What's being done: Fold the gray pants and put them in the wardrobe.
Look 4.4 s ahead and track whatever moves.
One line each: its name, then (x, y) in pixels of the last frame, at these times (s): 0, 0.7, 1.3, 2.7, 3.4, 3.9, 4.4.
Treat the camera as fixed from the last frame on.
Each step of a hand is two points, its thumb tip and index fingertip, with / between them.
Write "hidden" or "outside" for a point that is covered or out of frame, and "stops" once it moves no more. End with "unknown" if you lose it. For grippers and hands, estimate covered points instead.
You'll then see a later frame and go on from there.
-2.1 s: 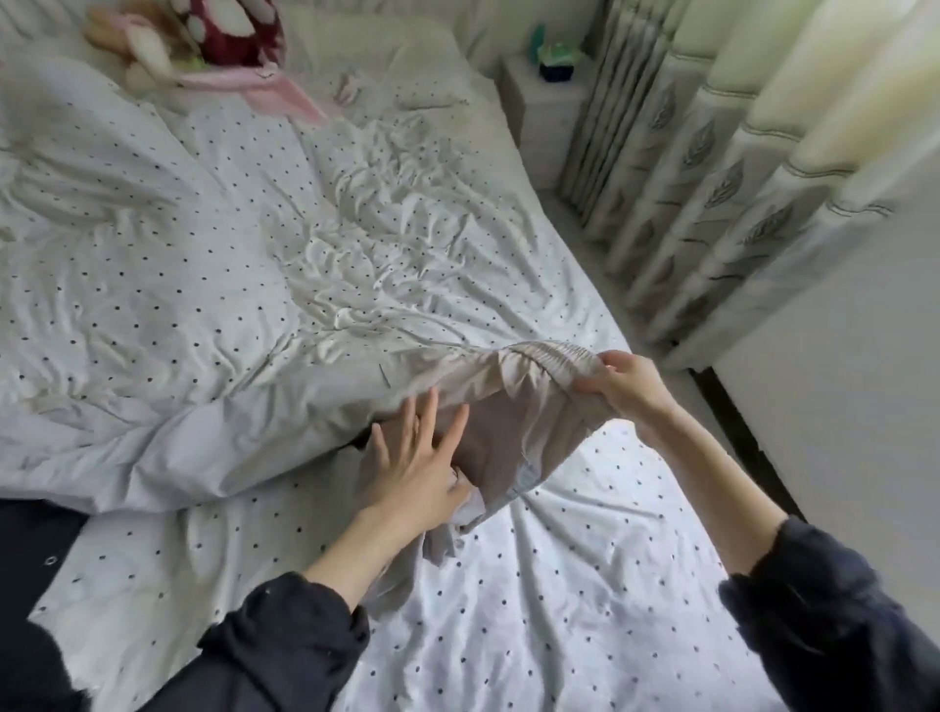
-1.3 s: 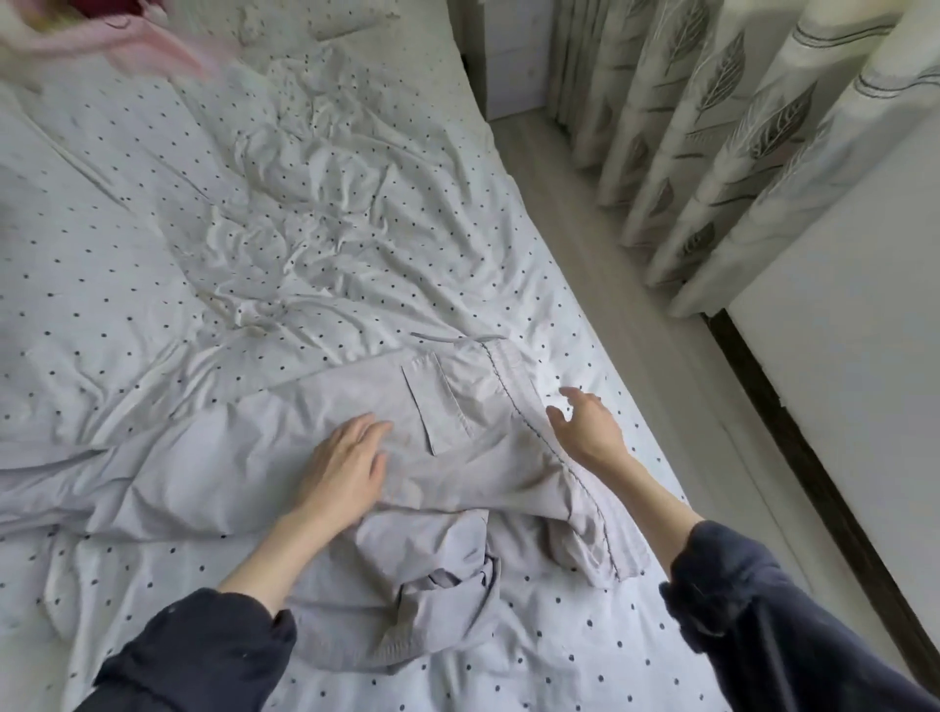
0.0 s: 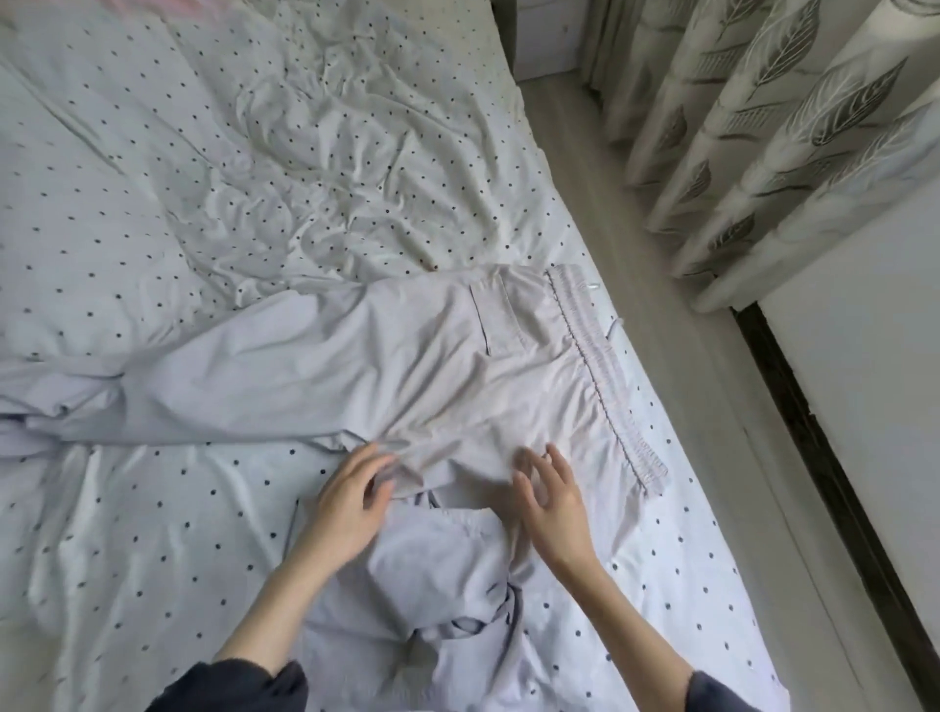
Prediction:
gray pants: (411, 418) (325, 528) outside outside (124, 596) (136, 446) (123, 418)
left hand: (387, 480)/(392, 452) (232, 671)/(172, 688) outside outside outside outside outside
right hand: (515, 474)/(521, 449) (404, 660)/(416, 640) outside outside (42, 695)/(76, 607) (23, 450)/(37, 404) (33, 384)/(47, 381)

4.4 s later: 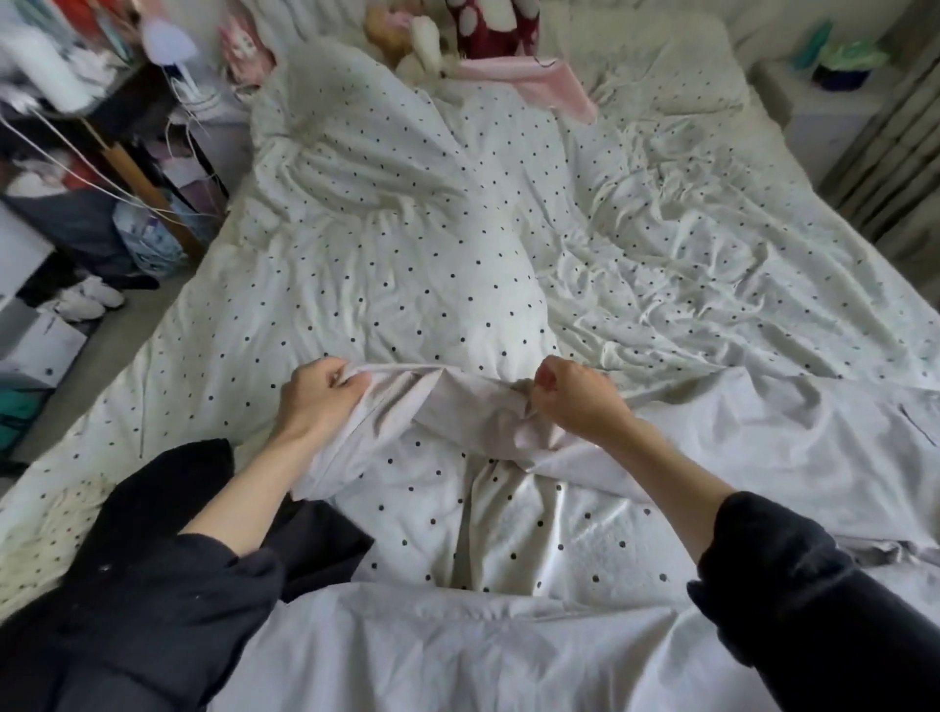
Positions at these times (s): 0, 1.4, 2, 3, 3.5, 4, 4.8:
gray pants: (690, 448) (516, 403) (489, 374) (583, 415) (660, 427) (652, 613) (785, 634)
left hand: (361, 370)/(353, 387) (325, 345)/(310, 312) (261, 335)/(218, 362) (318, 341)/(324, 344) (375, 357)/(377, 318) (455, 477)/(465, 450) outside
right hand: (540, 385)/(536, 385) (416, 291)/(427, 289) (412, 234)/(414, 222) (460, 405)/(473, 350) (515, 432)/(529, 388) (699, 631)/(705, 563) outside

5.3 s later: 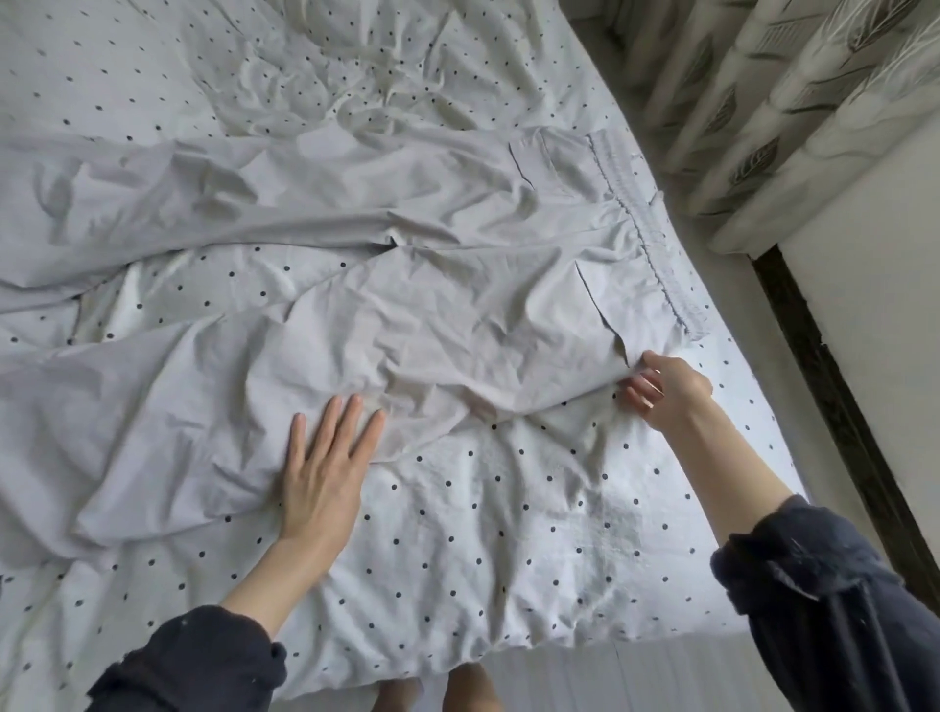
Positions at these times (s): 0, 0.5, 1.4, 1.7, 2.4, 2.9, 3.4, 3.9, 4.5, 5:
gray pants: (308, 338) (303, 374) (290, 308) (356, 226) (355, 232) (281, 216) (241, 217) (147, 185) (138, 201) (123, 218)
left hand: (335, 468)/(365, 419) (324, 507)/(375, 451) (196, 269)/(220, 245) (254, 116)/(268, 112) (312, 169)/(309, 136) (212, 342)/(185, 309) outside outside outside outside
right hand: (635, 361)/(644, 364) (679, 436)/(682, 427) (737, 301)/(733, 300) (654, 158)/(652, 164) (507, 200)/(527, 180) (303, 283)/(311, 233) (136, 311)/(103, 264) (10, 105)/(28, 121) outside outside

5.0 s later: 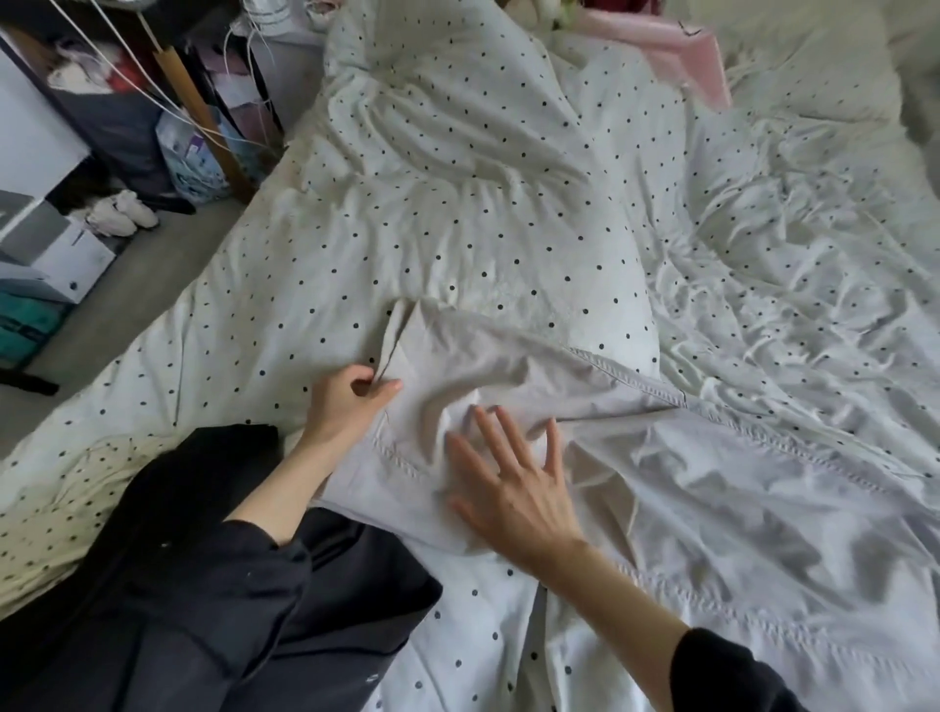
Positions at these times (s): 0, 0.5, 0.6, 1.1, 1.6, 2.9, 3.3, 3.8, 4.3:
gray pants: (690, 521) (718, 506) (742, 524) outside outside outside outside outside outside
left hand: (396, 381)/(376, 374) (382, 368)/(374, 365) (391, 370)/(384, 356) (702, 445)/(700, 420) (630, 478)/(653, 461) outside (826, 602)/(777, 576) outside outside
right hand: (451, 493)/(456, 434) (477, 414)/(476, 349) (498, 448)/(501, 382) (815, 538)/(823, 474) (754, 532)/(753, 479) outside (924, 688)/outside outside outside

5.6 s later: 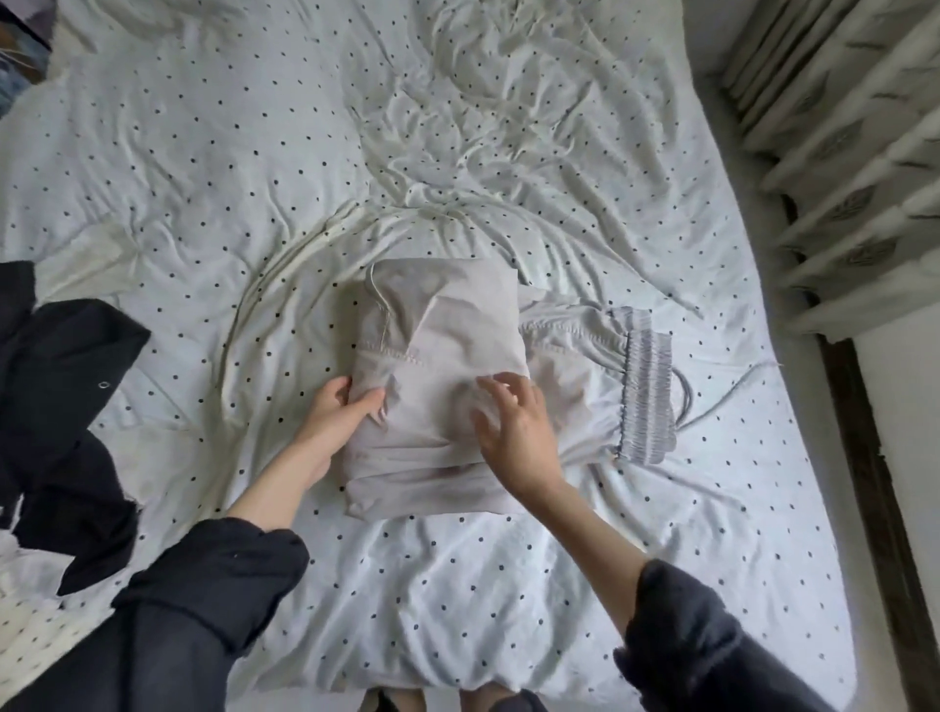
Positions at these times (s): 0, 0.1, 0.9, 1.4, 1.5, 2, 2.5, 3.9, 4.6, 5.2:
gray pants: (492, 382) (495, 386) (600, 377) (601, 380) (600, 381) (614, 377) (828, 541) hidden hidden hidden
left hand: (381, 392)/(363, 381) (384, 395)/(382, 385) (604, 428)/(626, 375) (556, 383)/(570, 367) (522, 370)/(513, 342) (533, 350)/(540, 349) (726, 412)/(732, 408) unknown
right hand: (482, 414)/(482, 383) (470, 419)/(474, 385) (673, 385)/(674, 358) (652, 385)/(647, 393) (659, 376)/(647, 386) (673, 357)/(696, 365) outside unknown

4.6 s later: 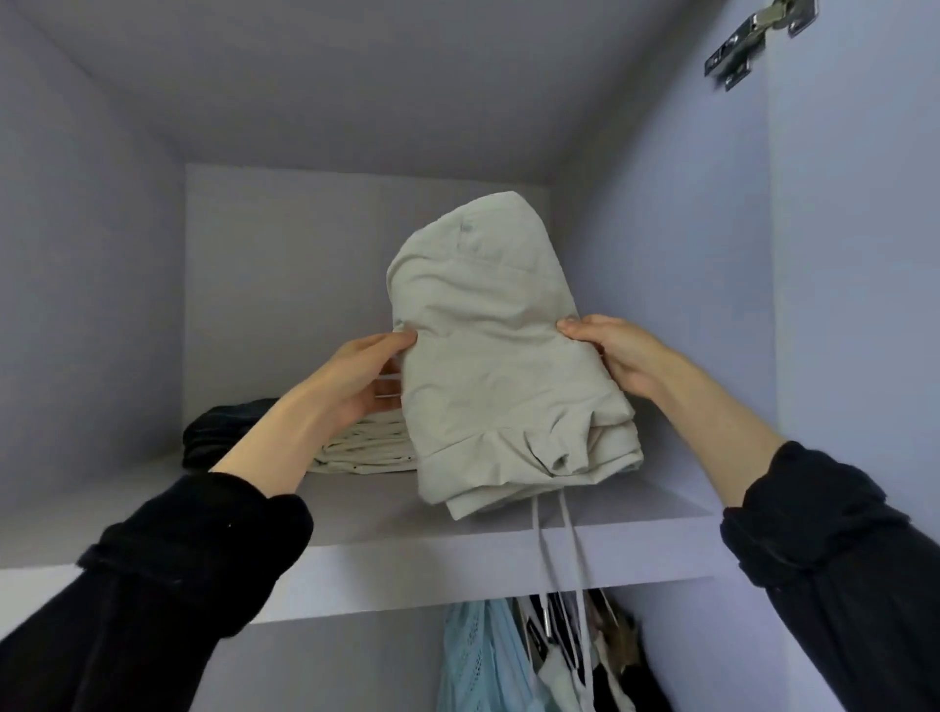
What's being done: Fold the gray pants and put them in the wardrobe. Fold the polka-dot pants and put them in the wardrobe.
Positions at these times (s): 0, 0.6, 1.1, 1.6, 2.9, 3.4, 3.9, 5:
gray pants: (502, 360) (527, 456) (543, 456) (536, 460) (541, 462) (534, 468) (537, 456) hidden
left hand: (419, 334)/(425, 345) (482, 405)/(483, 394) (505, 432)/(487, 444) (533, 456)/(518, 444) (551, 461)/(541, 443) (537, 432)/(523, 407) (557, 413)/(541, 378) unknown
right hand: (551, 327)/(557, 334) (489, 406)/(518, 408) (596, 452)/(562, 444) (580, 445)/(569, 443) (637, 428)/(638, 432) (561, 436)/(560, 423) (583, 415)/(581, 394) unknown

